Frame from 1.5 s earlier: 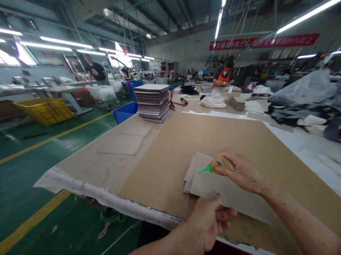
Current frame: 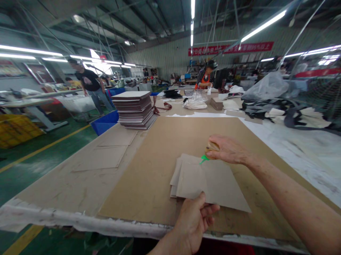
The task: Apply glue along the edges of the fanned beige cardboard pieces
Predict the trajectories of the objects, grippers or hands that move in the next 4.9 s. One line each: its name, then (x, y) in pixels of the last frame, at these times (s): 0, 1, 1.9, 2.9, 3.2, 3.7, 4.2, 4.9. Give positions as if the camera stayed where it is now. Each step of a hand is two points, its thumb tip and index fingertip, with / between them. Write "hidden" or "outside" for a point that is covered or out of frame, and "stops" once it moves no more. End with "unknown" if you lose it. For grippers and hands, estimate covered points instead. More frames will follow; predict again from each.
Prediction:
glue bottle with green nozzle: (212, 150) (221, 151) (249, 155) (254, 158) (255, 161) (256, 165) (277, 188) (289, 203)
right hand: (206, 154)/(211, 150) (216, 155)/(221, 151) (243, 156)/(248, 154) (248, 159)/(252, 156) (247, 162)/(250, 157) (249, 169)/(252, 164) (264, 189)/(265, 182) (278, 205)/(271, 192)

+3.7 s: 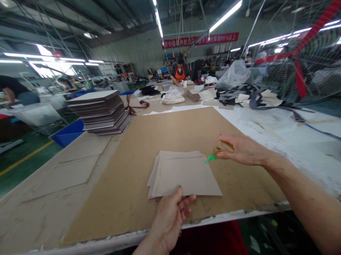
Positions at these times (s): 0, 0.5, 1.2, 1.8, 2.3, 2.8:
glue bottle with green nozzle: (223, 149) (239, 168) (248, 179) (256, 187) (250, 165) (240, 163)
right hand: (217, 155)/(220, 149) (229, 171)/(230, 164) (240, 183)/(235, 172) (249, 192)/(241, 181) (243, 171)/(239, 159) (232, 167)/(231, 160)

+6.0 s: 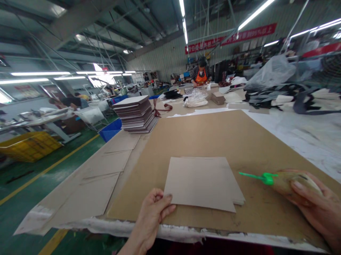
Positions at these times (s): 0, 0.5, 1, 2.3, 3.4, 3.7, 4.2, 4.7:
glue bottle with green nozzle: (292, 184) (277, 179) (271, 182) (207, 170) (191, 181) (191, 184) (196, 168) (197, 168)
beige cardboard piece: (199, 181) (204, 181) (203, 184) (206, 187) (204, 187) (204, 187) stops
left hand: (174, 195)/(164, 198) (177, 197)/(174, 193) (177, 197)/(173, 198) (190, 191)/(191, 188) (200, 192)/(199, 186) (201, 192)/(201, 189) (197, 194)/(199, 193) (197, 193)/(198, 195)
right hand: (290, 183)/(286, 174) (273, 174)/(269, 170) (271, 179)/(266, 173) (201, 172)/(204, 163) (186, 186)/(186, 178) (185, 189)/(184, 181) (191, 173)/(193, 166) (190, 170)/(192, 166)

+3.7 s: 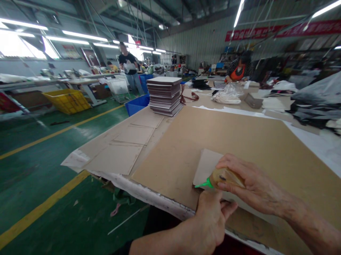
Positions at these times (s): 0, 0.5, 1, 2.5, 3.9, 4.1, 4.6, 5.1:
glue bottle with green nozzle: (225, 178) (230, 165) (228, 165) (226, 146) (262, 156) (287, 164) (298, 174) (303, 175)
beige cardboard piece: (228, 185) (229, 184) (231, 185) (230, 181) (229, 179) stops
right hand: (218, 181)/(217, 173) (223, 167)/(224, 162) (221, 164)/(222, 161) (222, 150)/(227, 145) (255, 160)/(263, 155) (280, 164)/(286, 161) (286, 174)/(292, 170) (293, 178)/(297, 173)

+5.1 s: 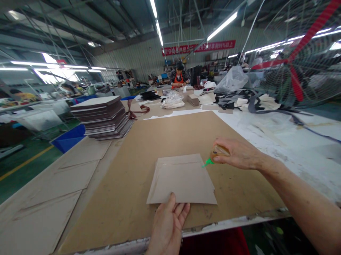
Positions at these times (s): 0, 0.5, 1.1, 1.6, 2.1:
glue bottle with green nozzle: (220, 153) (235, 174) (244, 185) (249, 194) (249, 189)
right hand: (215, 159)/(217, 153) (228, 179)/(227, 172) (236, 189)/(232, 179) (243, 200)/(236, 188) (246, 198)/(239, 183)

